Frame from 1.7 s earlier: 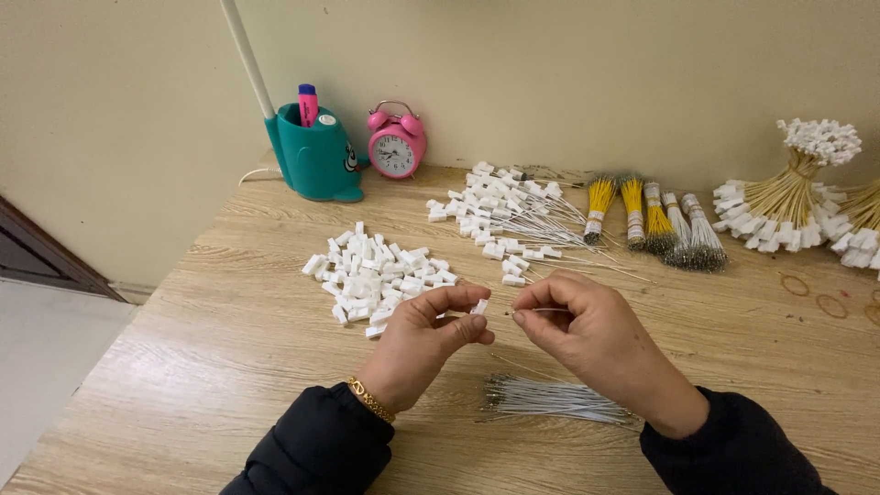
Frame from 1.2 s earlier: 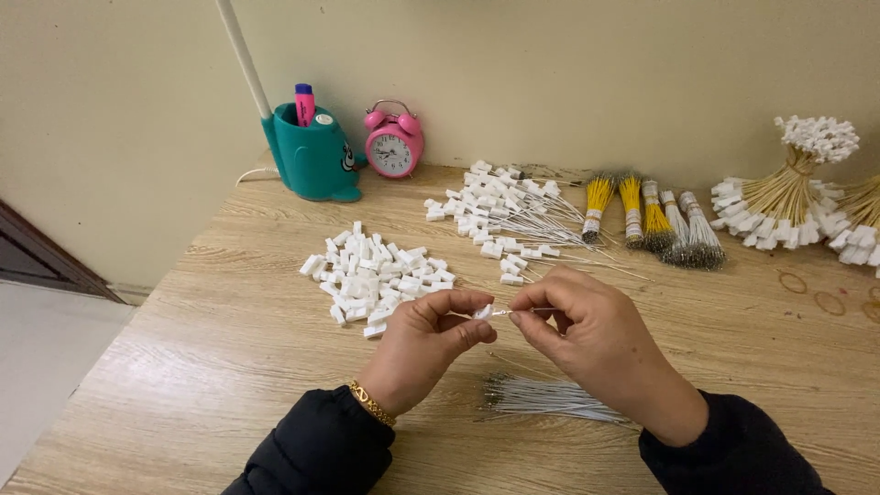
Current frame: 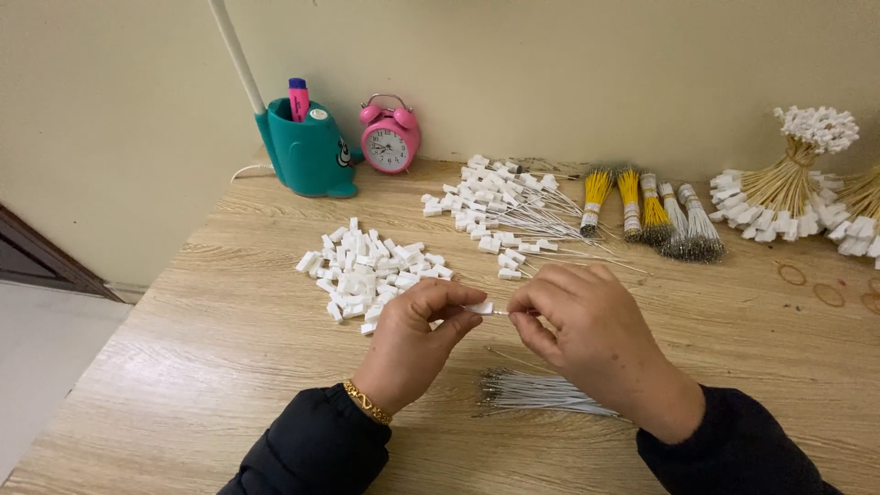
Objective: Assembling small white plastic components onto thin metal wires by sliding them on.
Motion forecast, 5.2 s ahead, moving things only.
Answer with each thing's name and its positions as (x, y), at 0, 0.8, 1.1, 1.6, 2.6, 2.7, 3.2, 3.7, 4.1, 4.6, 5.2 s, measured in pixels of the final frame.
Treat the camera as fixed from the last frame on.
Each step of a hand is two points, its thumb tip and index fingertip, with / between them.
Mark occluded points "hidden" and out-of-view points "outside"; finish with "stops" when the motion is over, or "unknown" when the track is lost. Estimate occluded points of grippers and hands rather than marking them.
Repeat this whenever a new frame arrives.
small white plastic connector: (480, 307) (486, 308) (480, 309) (510, 286) (501, 292) stops
thin white wire: (503, 312) (504, 311) (499, 311) (507, 310) (524, 307) (524, 307) hidden hidden hidden hidden hidden
left hand: (480, 318)/(484, 300) (483, 320)/(476, 286) (474, 316)/(465, 276) (415, 344)/(420, 323) (473, 320)/(470, 291) (476, 322)/(472, 292) (476, 321)/(474, 295) (478, 323)/(476, 297) stops
right hand: (516, 315)/(516, 315) (507, 313)/(512, 315) (499, 313)/(502, 317) (532, 296)/(527, 290) (528, 303)/(523, 303) (526, 308)/(520, 308) (522, 307)/(518, 310) (519, 308)/(518, 308) (520, 310)/(520, 310) (517, 316)/(518, 316) (511, 313)/(514, 320)

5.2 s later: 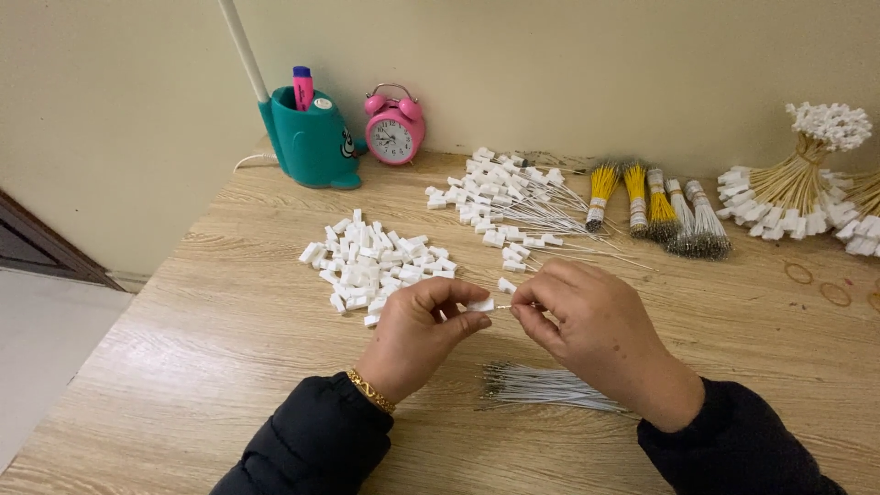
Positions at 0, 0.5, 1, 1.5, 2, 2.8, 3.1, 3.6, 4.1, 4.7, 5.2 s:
small white plastic connector: (481, 305) (487, 311) (510, 275) (510, 273) (510, 273) (510, 273) (510, 273) (510, 273) (510, 273) (510, 273) hidden
thin white wire: (507, 307) (502, 313) (533, 276) (569, 277) (569, 277) hidden hidden hidden hidden hidden hidden
small white plastic connector: hidden hidden hidden hidden (463, 284) (470, 296) (481, 292) (486, 288) (495, 294) (496, 300) (509, 274)
thin white wire: hidden hidden hidden hidden (515, 325) (513, 300) (516, 301) (524, 294) (515, 300) (510, 303) (530, 274)
left hand: (486, 319)/(486, 292) (487, 322)/(485, 302) (434, 311)/(446, 293) (452, 313)/(450, 309) (459, 283)/(467, 274) (459, 282)/(457, 276) (467, 288)/(467, 278) (472, 293)/(469, 282) (482, 301)/(478, 294) (485, 306)/(482, 299) (381, 275)/(383, 256)
right hand: (516, 307)/(519, 314) (503, 310)/(513, 320) (536, 280)/(531, 279) (520, 370)/(538, 374) (527, 326)/(537, 339) (521, 306)/(517, 308) (524, 305)/(522, 309) (531, 300)/(528, 304) (522, 300)/(521, 302) (515, 305)/(515, 313) (539, 279)/(535, 275)

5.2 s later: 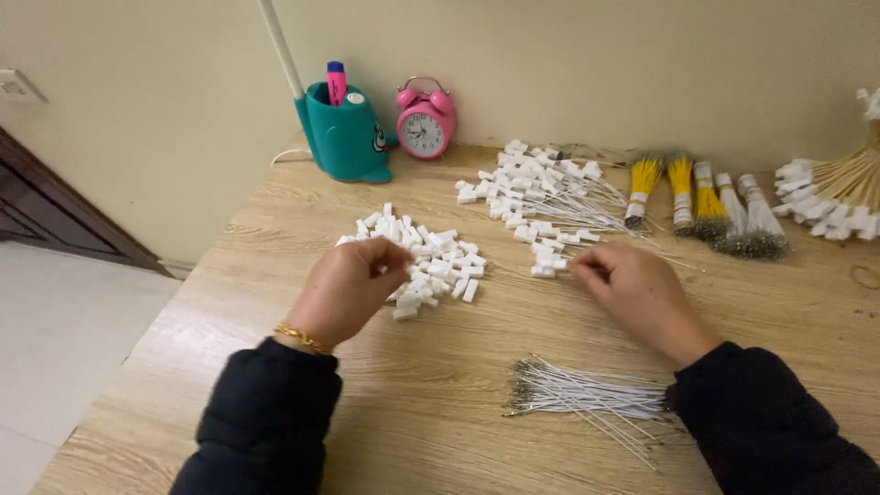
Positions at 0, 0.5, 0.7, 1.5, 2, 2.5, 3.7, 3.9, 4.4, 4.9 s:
thin white wire: (565, 271) (609, 279) (609, 279) (609, 279) hidden hidden hidden hidden hidden hidden
small white plastic connector: hidden hidden hidden (517, 286) (514, 288) (518, 294) (524, 297) (524, 300) (525, 302) (545, 269)
thin white wire: hidden hidden hidden (547, 344) (563, 293) (563, 298) (553, 300) (549, 304) (544, 305) (565, 272)
left hand: (412, 269)/(415, 250) (453, 302)/(457, 278) (445, 297)/(445, 282) (510, 292)/(512, 282) (502, 287)/(512, 276) (502, 282)/(522, 286) (507, 284)/(521, 289) (510, 287)/(524, 292) (514, 292)/(524, 297) (439, 273)/(439, 250)
right hand: (575, 277)/(570, 272) (556, 369)/(574, 361) (549, 377)/(575, 377) (553, 350)/(571, 359) (576, 299)/(564, 298) (566, 302)/(561, 302) (555, 307)/(552, 308) (555, 310)/(554, 313) (548, 311)/(551, 312) (570, 280)/(567, 277)

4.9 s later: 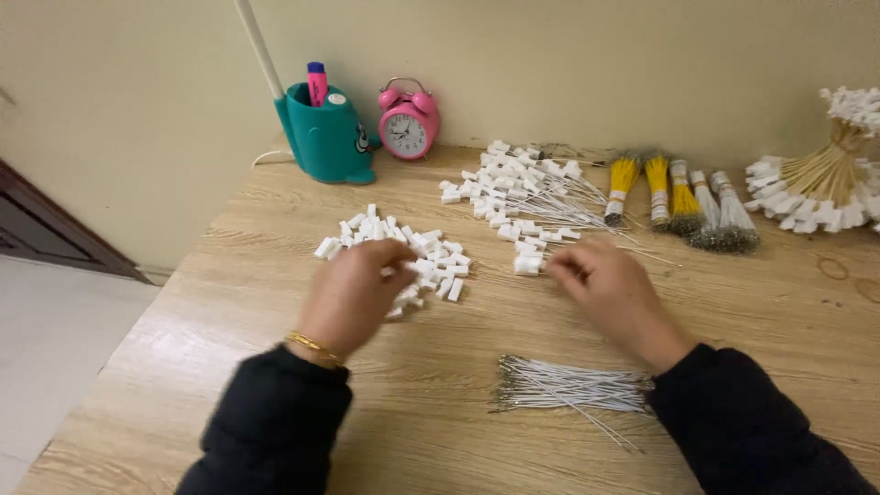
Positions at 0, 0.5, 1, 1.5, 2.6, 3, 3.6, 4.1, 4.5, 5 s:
small white plastic connector: (527, 267) (501, 284) (501, 284) hidden hidden hidden hidden hidden hidden hidden
thin white wire: (546, 268) (561, 288) (561, 288) (561, 288) (561, 288) hidden hidden hidden hidden hidden
small white plastic connector: hidden hidden (477, 284) (507, 278) (505, 282) (506, 276) (510, 274) (510, 276) (514, 278) (516, 281)
left hand: (422, 272)/(422, 250) (405, 307)/(401, 293) (475, 295)/(471, 279) (497, 279)/(505, 264) (495, 278)/(505, 266) (499, 280)/(509, 262) (504, 280)/(514, 261) (505, 284)/(515, 263) stops
right hand: (552, 276)/(549, 274) (526, 373)/(540, 363) (523, 357)/(546, 370) (537, 345)/(536, 348) (544, 349)/(550, 346) (567, 285)/(563, 293) (560, 281)/(558, 290) (563, 274)/(560, 286) (556, 283)/(554, 289) (556, 281)/(555, 288)

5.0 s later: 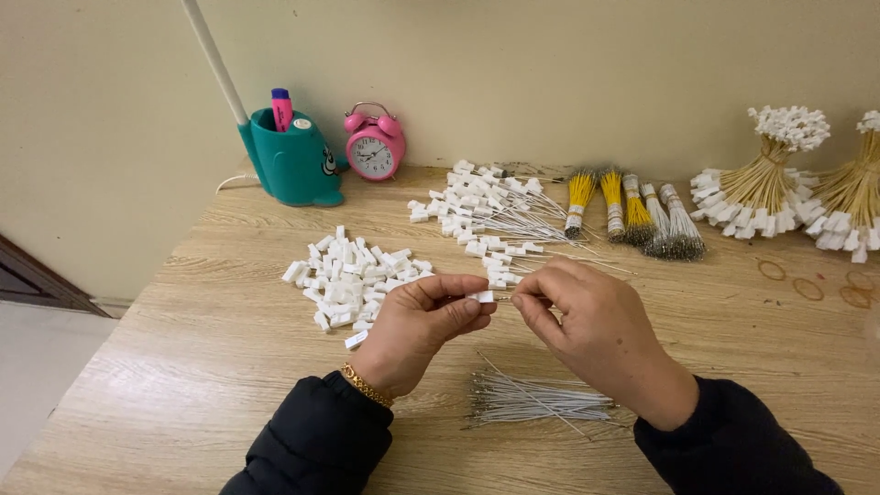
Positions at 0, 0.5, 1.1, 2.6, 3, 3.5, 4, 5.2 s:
thin white wire: (506, 298) (509, 300) (510, 298) (523, 304) (523, 304) hidden hidden hidden
small white plastic connector: hidden hidden hidden hidden hidden (463, 271) (479, 280) (492, 280)
thin white wire: hidden hidden hidden hidden hidden (496, 321) (509, 297) (518, 283)
left hand: (476, 305)/(482, 284) (474, 306)/(480, 284) (473, 304)/(483, 286) (372, 344)/(361, 329) (365, 345)/(363, 336) (465, 277)/(472, 260) (470, 284)/(477, 265) (481, 285)/(488, 266)
right hand: (519, 296)/(518, 302) (522, 299)/(524, 305) (522, 298)/(527, 307) (492, 364)/(502, 359) (487, 369)/(511, 377) (506, 320)/(508, 329) (521, 298)/(511, 305) (524, 286)/(522, 291)

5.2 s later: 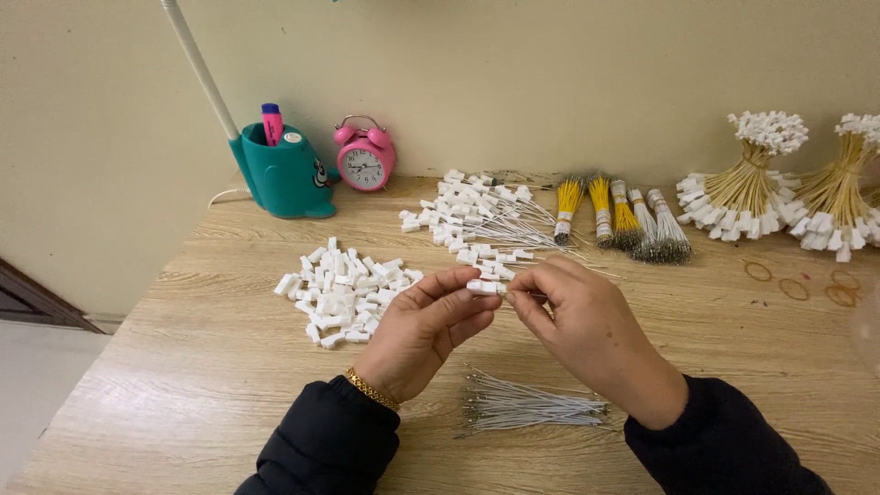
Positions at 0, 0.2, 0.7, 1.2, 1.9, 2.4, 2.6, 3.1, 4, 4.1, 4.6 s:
small white plastic connector: (483, 287) (484, 291) (485, 295) (481, 294) (462, 306) (462, 306) (462, 306) (462, 306) hidden hidden hidden
thin white wire: (506, 290) (500, 295) (501, 298) (497, 297) (501, 309) (501, 309) (501, 309) (501, 309) hidden hidden hidden
small white plastic connector: hidden hidden hidden hidden hidden hidden hidden (439, 287) (474, 289) stops
thin white wire: hidden hidden hidden hidden hidden (492, 361) (505, 315) (505, 292) (503, 294) (503, 292) (510, 288)
left hand: (470, 293)/(478, 274) (468, 290)/(477, 277) (471, 296)/(476, 283) (457, 290)/(458, 274) (429, 318)/(421, 304) (421, 311)/(418, 314) (421, 312)/(425, 314) (443, 301)/(446, 278) (462, 292)/(466, 280) stops
right hand: (512, 293)/(511, 298) (509, 295)/(504, 300) (509, 300)/(506, 303) (505, 302)/(504, 302) (507, 351)/(508, 348) (500, 370)/(512, 373) (514, 325)/(510, 330) (515, 294)/(509, 294) (508, 295)/(502, 295) (509, 294)/(501, 294) (515, 289)/(510, 288)

